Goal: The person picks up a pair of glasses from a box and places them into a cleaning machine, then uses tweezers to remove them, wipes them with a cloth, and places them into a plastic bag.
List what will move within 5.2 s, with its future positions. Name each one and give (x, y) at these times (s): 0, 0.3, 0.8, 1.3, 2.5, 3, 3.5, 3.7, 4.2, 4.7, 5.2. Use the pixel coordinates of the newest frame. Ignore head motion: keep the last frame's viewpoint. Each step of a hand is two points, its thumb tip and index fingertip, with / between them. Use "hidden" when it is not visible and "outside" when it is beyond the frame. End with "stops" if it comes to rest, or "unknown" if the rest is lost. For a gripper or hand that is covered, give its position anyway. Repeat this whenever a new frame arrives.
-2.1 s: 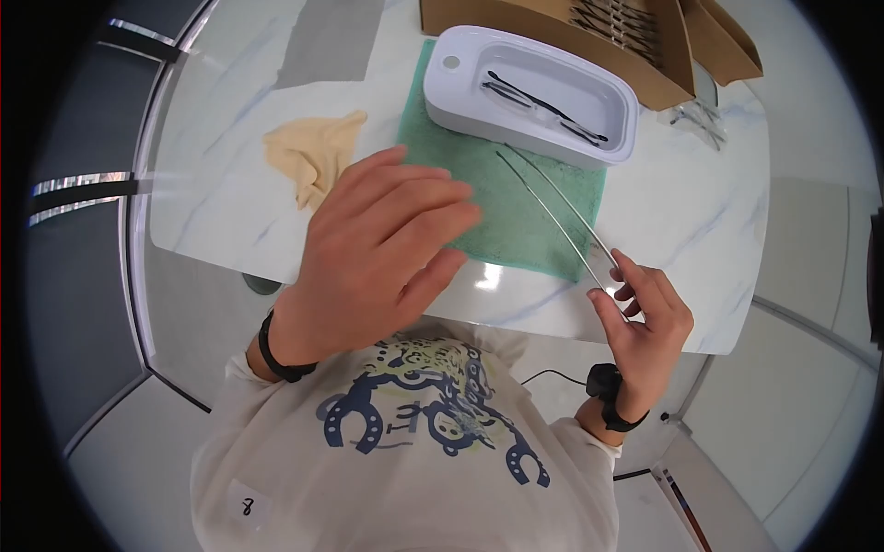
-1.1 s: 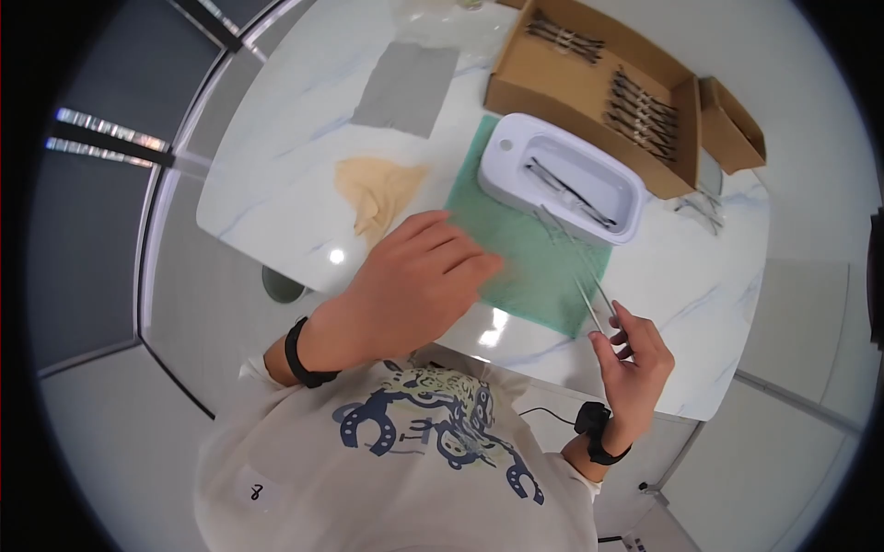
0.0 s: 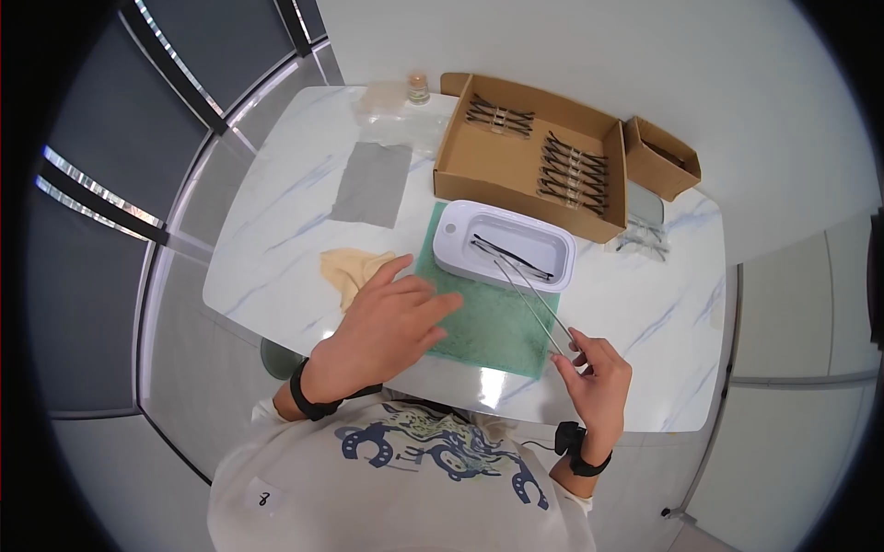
long metal tweezers: (547, 319) (549, 322) (522, 300) (536, 331) (520, 328) (545, 326) (551, 325) (550, 329) (554, 316) (558, 301) (547, 347)
left hand: (430, 329)/(454, 306) (430, 329)/(461, 315) (482, 430)/(514, 403) (573, 471)/(608, 459) (562, 476)/(587, 472) (649, 476)/(667, 472) (602, 423)/(619, 417) (650, 448)/(665, 444) (676, 422)/(688, 420) (724, 416)/(733, 416) (634, 457)/(642, 456)
right hand: (559, 358)/(572, 330) (560, 362)/(574, 334) (549, 366)/(559, 338) (547, 365)/(560, 340) (525, 382)/(536, 353) (556, 363)/(567, 336) (562, 368)/(572, 336) (560, 367)/(571, 337) (563, 345)/(575, 316) (569, 337)/(581, 310) (555, 380)/(567, 354)

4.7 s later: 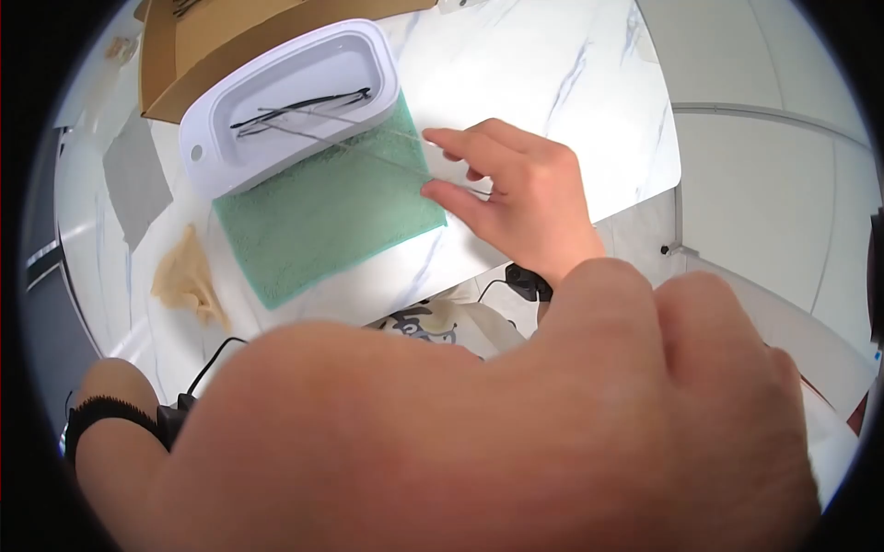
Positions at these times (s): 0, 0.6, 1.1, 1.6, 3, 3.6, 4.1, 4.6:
long metal tweezers: (387, 149) (420, 213) (424, 178) (295, 96) (302, 120) (283, 140) (294, 124) (288, 138)
left hand: (780, 387)/(792, 370) (624, 418)/(638, 406) (436, 414)/(450, 393) (547, 133)/(562, 130) (478, 196)/(485, 192) (238, 249)/(239, 245) (271, 211)/(269, 208) (434, 257)/(432, 254)
right hand: (439, 188)/(432, 141) (460, 248)/(453, 209) (482, 237)/(469, 198) (359, 123)/(350, 92) (330, 138)/(317, 106) (313, 168)/(293, 138) (322, 153)/(301, 121) (320, 158)/(303, 130)

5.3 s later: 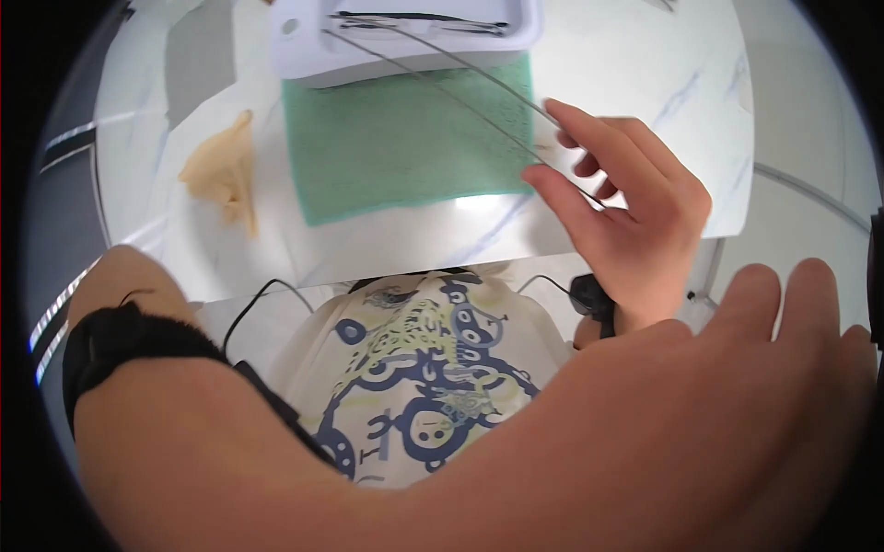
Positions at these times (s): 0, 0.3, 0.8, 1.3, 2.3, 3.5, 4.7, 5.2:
long metal tweezers: (495, 102) (493, 118) (482, 99) (522, 94) (522, 107) (504, 152) (550, 82) (527, 60)
left hand: (765, 491)/(765, 489) (688, 456)/(685, 457) (753, 508)/(746, 512) (643, 549)/outside (257, 80)/(255, 8) (258, 110)/(232, 49) (265, 265)/(248, 206) (264, 266)/(247, 210)
right hand: (537, 169)/(549, 100) (526, 193)/(531, 133) (527, 174)/(530, 105) (562, 171)/(557, 107) (558, 181)/(582, 116) (541, 221)/(560, 167) (587, 141)/(599, 80) (576, 122)/(576, 52)

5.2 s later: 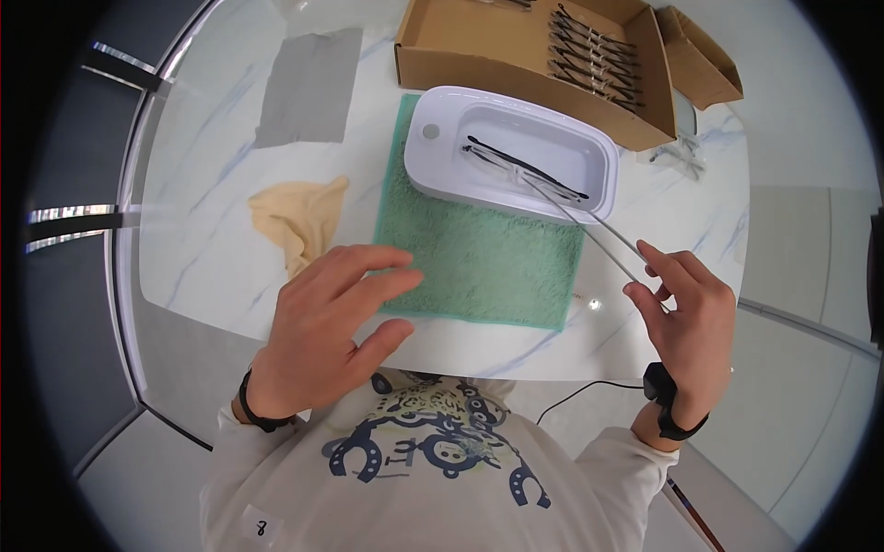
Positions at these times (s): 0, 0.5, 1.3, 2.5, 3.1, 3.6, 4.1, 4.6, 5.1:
long metal tweezers: (612, 243) (602, 223) (609, 215) (598, 205) (612, 220) (612, 214) (604, 205) (606, 205) (613, 210)
black-armed glasses: (522, 170) (522, 170) (527, 163) (520, 144) (530, 144) (530, 144) (529, 146) (528, 147) (526, 156)
left hand: (392, 327)/(409, 281) (413, 348)/(434, 304) (444, 377)/(475, 339) (436, 373)/(463, 334) (443, 378)/(471, 339) (446, 377)/(471, 340) (449, 375)/(477, 337) (452, 380)/(481, 344) (447, 382)/(475, 347)
right hand: (629, 289)/(642, 246) (626, 265)/(633, 229) (624, 251)/(633, 220) (615, 239)/(622, 210) (628, 267)/(644, 233) (629, 262)/(645, 227) (624, 245)/(637, 215) (623, 237)/(637, 230) (632, 237)/(643, 238)

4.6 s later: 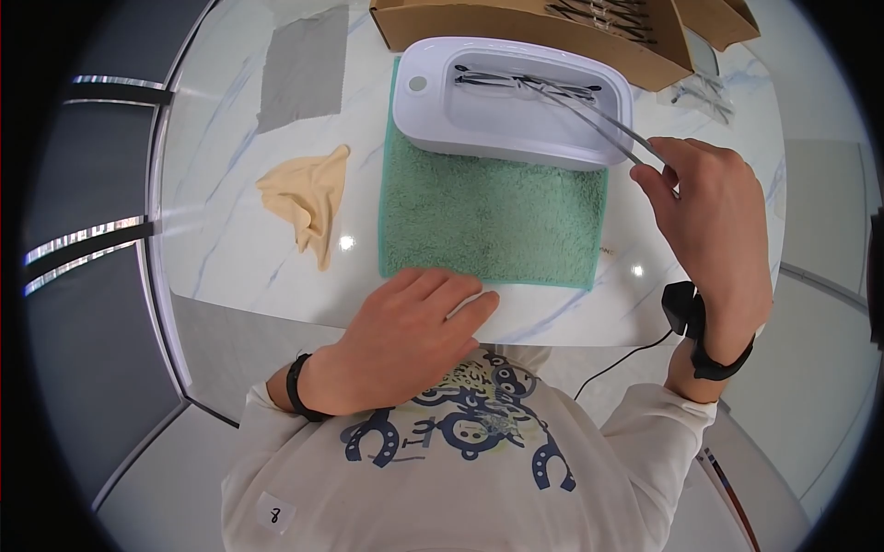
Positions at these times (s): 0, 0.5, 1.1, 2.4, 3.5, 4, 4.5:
long metal tweezers: (622, 138) (630, 143) (637, 136) (638, 136) (644, 135) (662, 147) (674, 171)
left hand: (466, 343)/(494, 301) (461, 346)/(488, 305) (458, 337)/(484, 295) (469, 336)/(496, 296) (491, 316)/(520, 284) (487, 324)/(519, 288) (471, 344)/(504, 308)
right hand: (645, 172)/(660, 165) (656, 173)/(668, 173) (663, 165)/(671, 149) (659, 165)/(669, 155) (661, 160)/(671, 142) (679, 171)/(690, 156) (691, 199)/(703, 183)

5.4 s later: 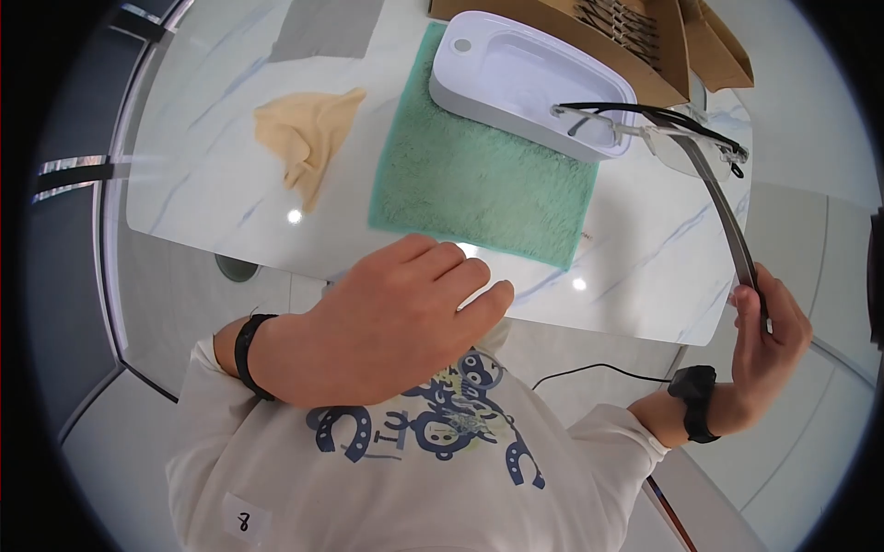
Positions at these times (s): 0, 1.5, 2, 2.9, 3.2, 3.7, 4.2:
long metal tweezers: (738, 248) (593, 206) (615, 259) (590, 257) (592, 266) (603, 274) (599, 271)
black-armed glasses: (652, 127) (470, 183) (469, 185) (514, 198) (515, 196) (519, 197) (529, 208)
left hand: (448, 327)/(494, 290) (420, 173)/(446, 148) (426, 177)/(438, 169) (473, 191)/(476, 189) (478, 197)/(479, 195) (480, 199)/(483, 197) (493, 206)/(494, 206)
right hand: (742, 279)/(749, 269) (614, 228)/(615, 205) (626, 287)/(637, 258) (601, 283)/(608, 256) (602, 293)/(613, 267) (615, 304)/(629, 277) (608, 298)/(621, 280)

